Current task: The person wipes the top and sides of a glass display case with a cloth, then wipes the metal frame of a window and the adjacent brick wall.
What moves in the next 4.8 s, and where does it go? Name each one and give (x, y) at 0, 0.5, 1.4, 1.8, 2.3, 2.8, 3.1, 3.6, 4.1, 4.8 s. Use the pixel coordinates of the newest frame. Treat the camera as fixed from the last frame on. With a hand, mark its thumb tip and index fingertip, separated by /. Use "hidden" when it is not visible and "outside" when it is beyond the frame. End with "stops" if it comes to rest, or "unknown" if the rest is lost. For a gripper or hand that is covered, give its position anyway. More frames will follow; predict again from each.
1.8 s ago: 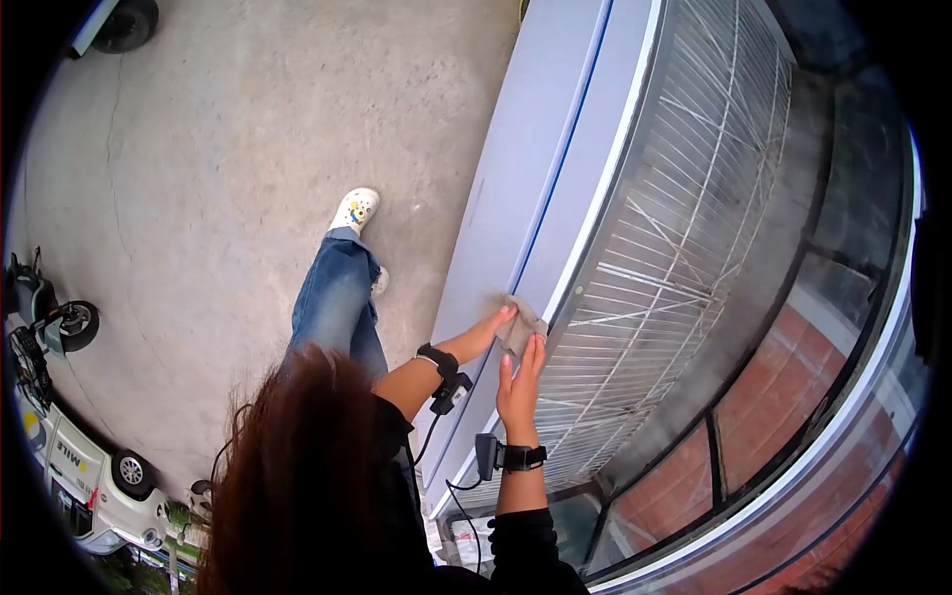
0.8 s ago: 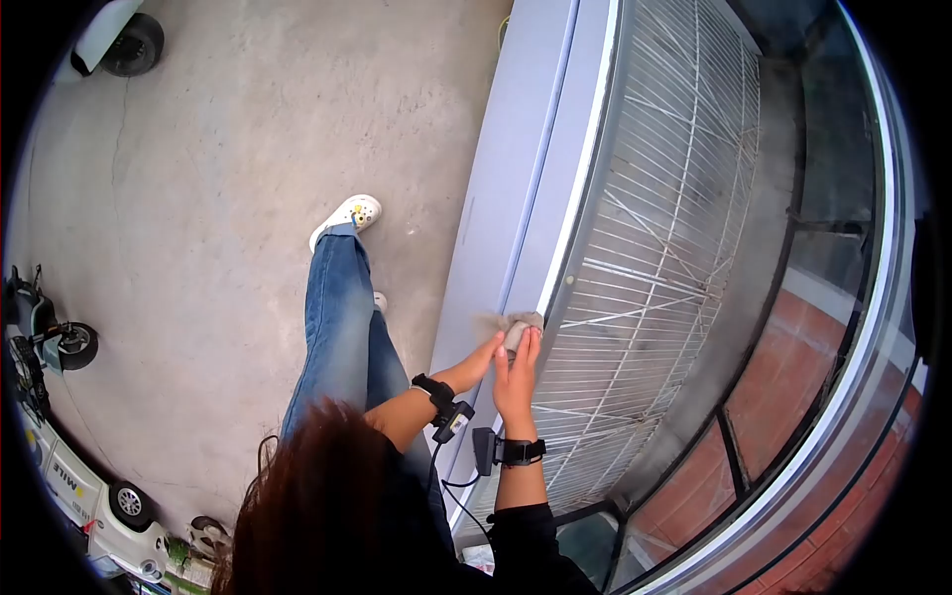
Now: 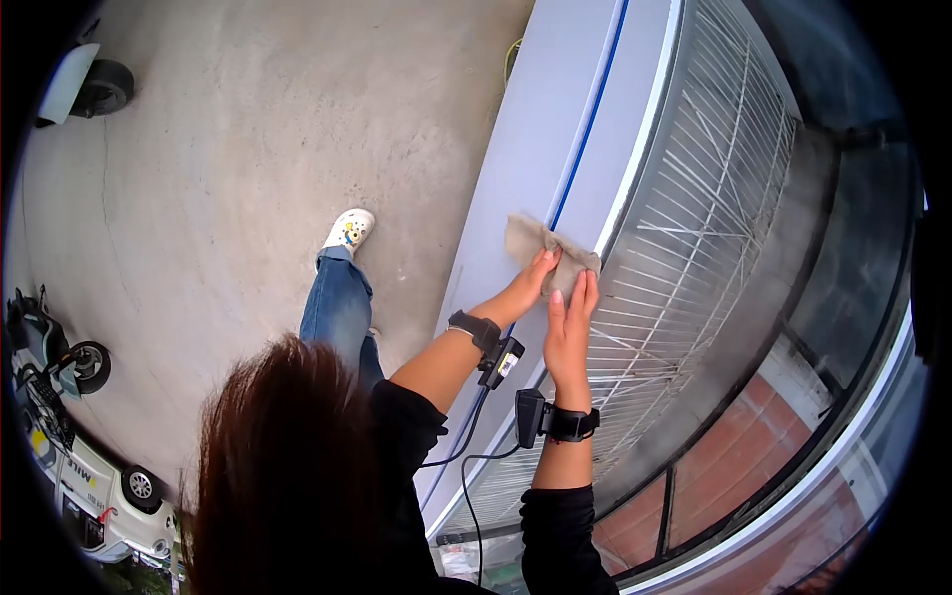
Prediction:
beige cleaning cloth: (556, 257) (532, 318) (503, 373) (511, 362) (531, 328) (565, 256) (547, 288) (566, 233) (540, 311) (522, 361)
left hand: (550, 253)/(556, 252) (525, 328)/(529, 316) (501, 371)/(522, 368) (507, 364)/(524, 356) (521, 333)/(536, 325) (563, 268)/(567, 257) (547, 320)/(561, 318) (572, 249)/(586, 252) (539, 324)/(549, 319) (517, 359)/(519, 361)
right hand: (559, 295)/(583, 273) (527, 353)/(554, 331) (500, 408)/(523, 387) (505, 390)/(533, 370) (515, 367)/(548, 344) (560, 296)/(586, 275) (538, 339)/(567, 316) (570, 260)/(599, 241) (531, 344)/(561, 322) (498, 399)/(530, 380)

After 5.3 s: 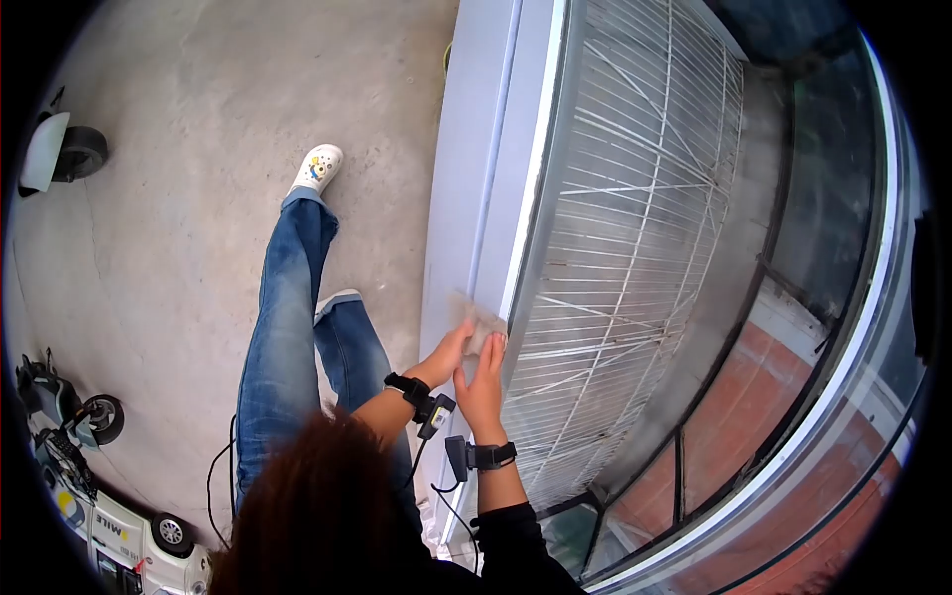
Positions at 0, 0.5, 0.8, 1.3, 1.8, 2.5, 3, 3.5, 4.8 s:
beige cleaning cloth: (480, 321) (519, 81) (527, 40) (518, 113) (521, 122) outside (524, 35) (530, 8) outside
left hand: (471, 318)/(489, 327) (514, 80)/(537, 101) (520, 39)/(532, 59) (516, 112)/(526, 132) (523, 114)/(533, 143) outside/(548, 12) (538, 36)/(540, 61) (535, 12)/(531, 37) outside
right hand: (461, 364)/(491, 336) (509, 108)/(544, 79) (519, 59)/(549, 38) (499, 147)/(535, 121) (495, 164)/(530, 137) (531, 0)/outside (521, 50)/(552, 35) (527, 12)/outside outside

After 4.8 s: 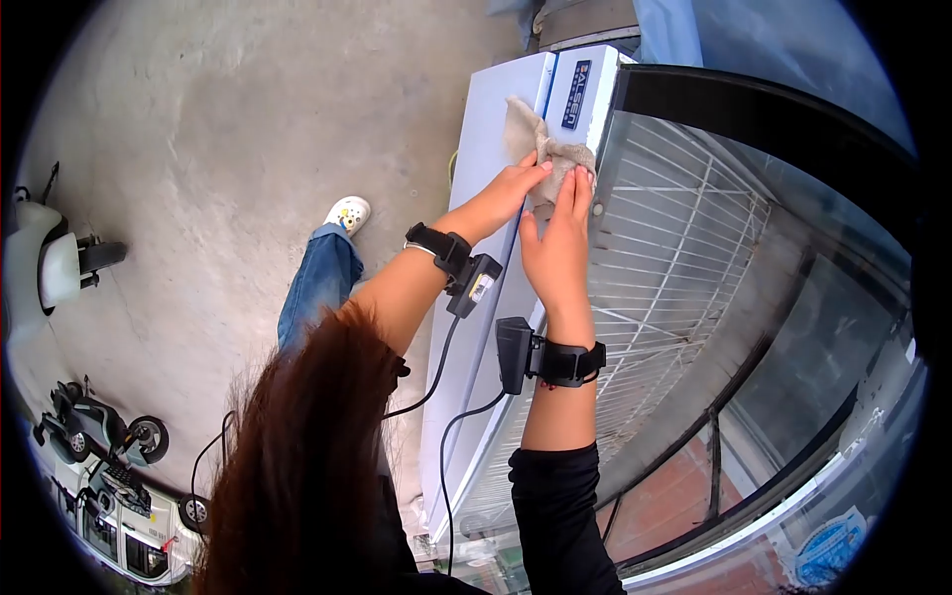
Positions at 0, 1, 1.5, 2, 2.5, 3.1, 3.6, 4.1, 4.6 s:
beige cleaning cloth: (550, 153) (577, 63) (567, 64) (531, 203) (519, 240) (522, 243) (478, 383) (497, 323) (483, 366)
left hand: (553, 162)/(558, 163) (591, 72)/(588, 74) (586, 78)/(591, 82) (541, 227)/(548, 207) (520, 265)/(525, 248) (521, 251)/(532, 236) (480, 397)/(489, 382) (496, 327)/(509, 314) (489, 385)/(499, 374)
right hand: (534, 215)/(576, 172) (546, 148)/(592, 104) (559, 138)/(592, 100) (535, 284)/(552, 237) (523, 320)/(540, 273) (535, 299)/(550, 252) (481, 428)/(497, 397) (500, 375)/(522, 338) (483, 422)/(500, 393)

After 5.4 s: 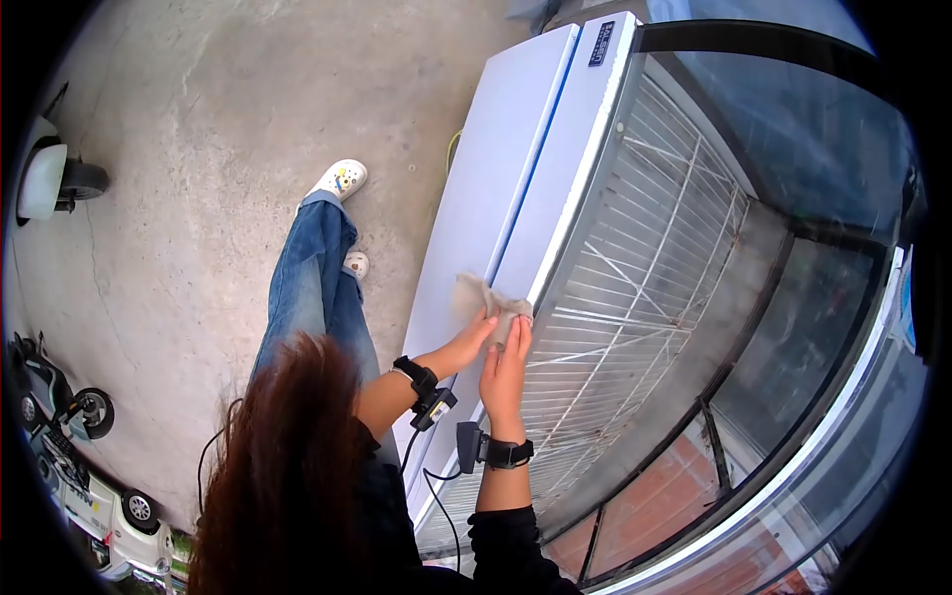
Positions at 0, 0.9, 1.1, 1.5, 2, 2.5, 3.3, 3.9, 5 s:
beige cleaning cloth: (497, 306) (476, 363) (498, 275) (510, 259) (536, 296) (853, 293) hidden hidden hidden
left hand: (497, 315)/(504, 310) (483, 364)/(493, 367) (516, 298)/(519, 301) (520, 293)/(525, 282) (530, 320)/(541, 313) (837, 332)/(825, 258) unknown
right hand: (493, 348)/(518, 318) (470, 388)/(493, 364) (495, 332)/(524, 304) (509, 312)/(535, 277) (528, 316)/(555, 283) (846, 326)/(881, 301) unknown

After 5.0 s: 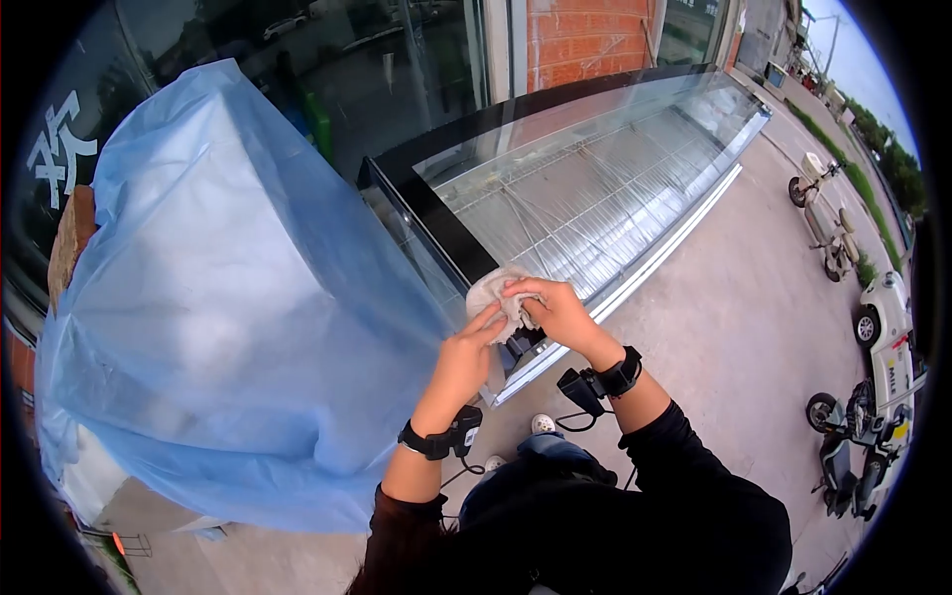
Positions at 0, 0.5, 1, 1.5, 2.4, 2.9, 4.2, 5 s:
beige cleaning cloth: (503, 302) (527, 325) (515, 327) (492, 293) (484, 263) (427, 192) (420, 145) (398, 149)
left hand: (481, 345)/(506, 320) (506, 375)/(524, 355) (484, 358)/(501, 342) (471, 346)/(494, 316) (503, 322)/(493, 287) (434, 224)/(424, 210) (446, 133)/(439, 148) (418, 150)/(395, 164)
right hand: (530, 304)/(509, 293) (559, 342)/(548, 338) (531, 364)/(520, 357) (527, 317)/(508, 316) (524, 294)/(490, 279) (441, 224)/(429, 206) (446, 115)/(440, 137) (395, 167)/(389, 163)

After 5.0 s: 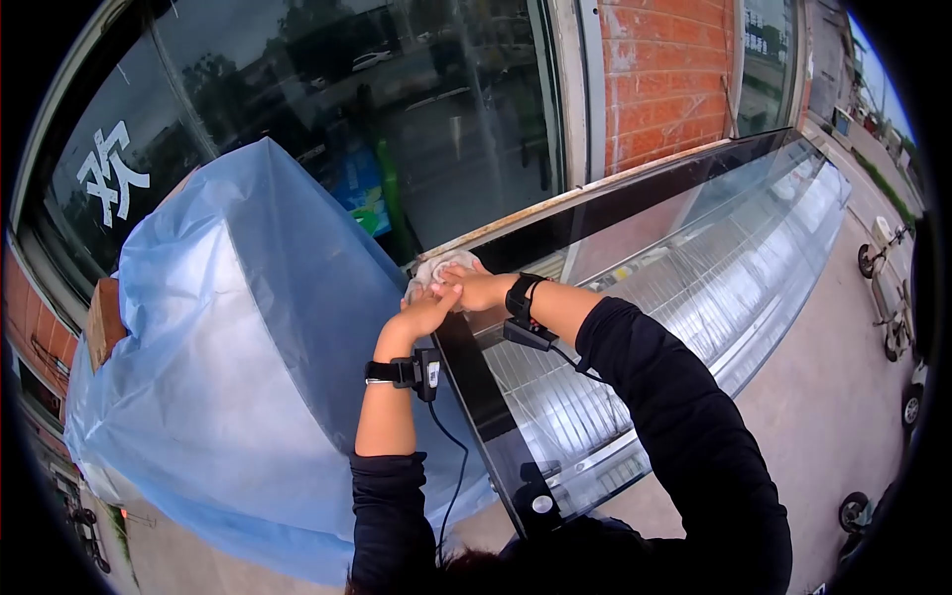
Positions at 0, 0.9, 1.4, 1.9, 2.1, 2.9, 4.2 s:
beige cleaning cloth: (443, 274) (529, 287) (506, 341) (471, 392) (470, 392) (413, 316) (445, 356)
left hand: (462, 287)/(440, 287) (538, 310)/(534, 304) (489, 352)/(500, 353) (467, 443)/(455, 411) (468, 438)/(452, 405) (417, 340)/(409, 316) (420, 382)/(439, 352)
right hand: (437, 297)/(435, 282) (543, 303)/(552, 284) (535, 342)/(532, 351) (511, 430)/(468, 386) (508, 431)/(463, 391) (429, 317)/(410, 312) (493, 365)/(447, 347)

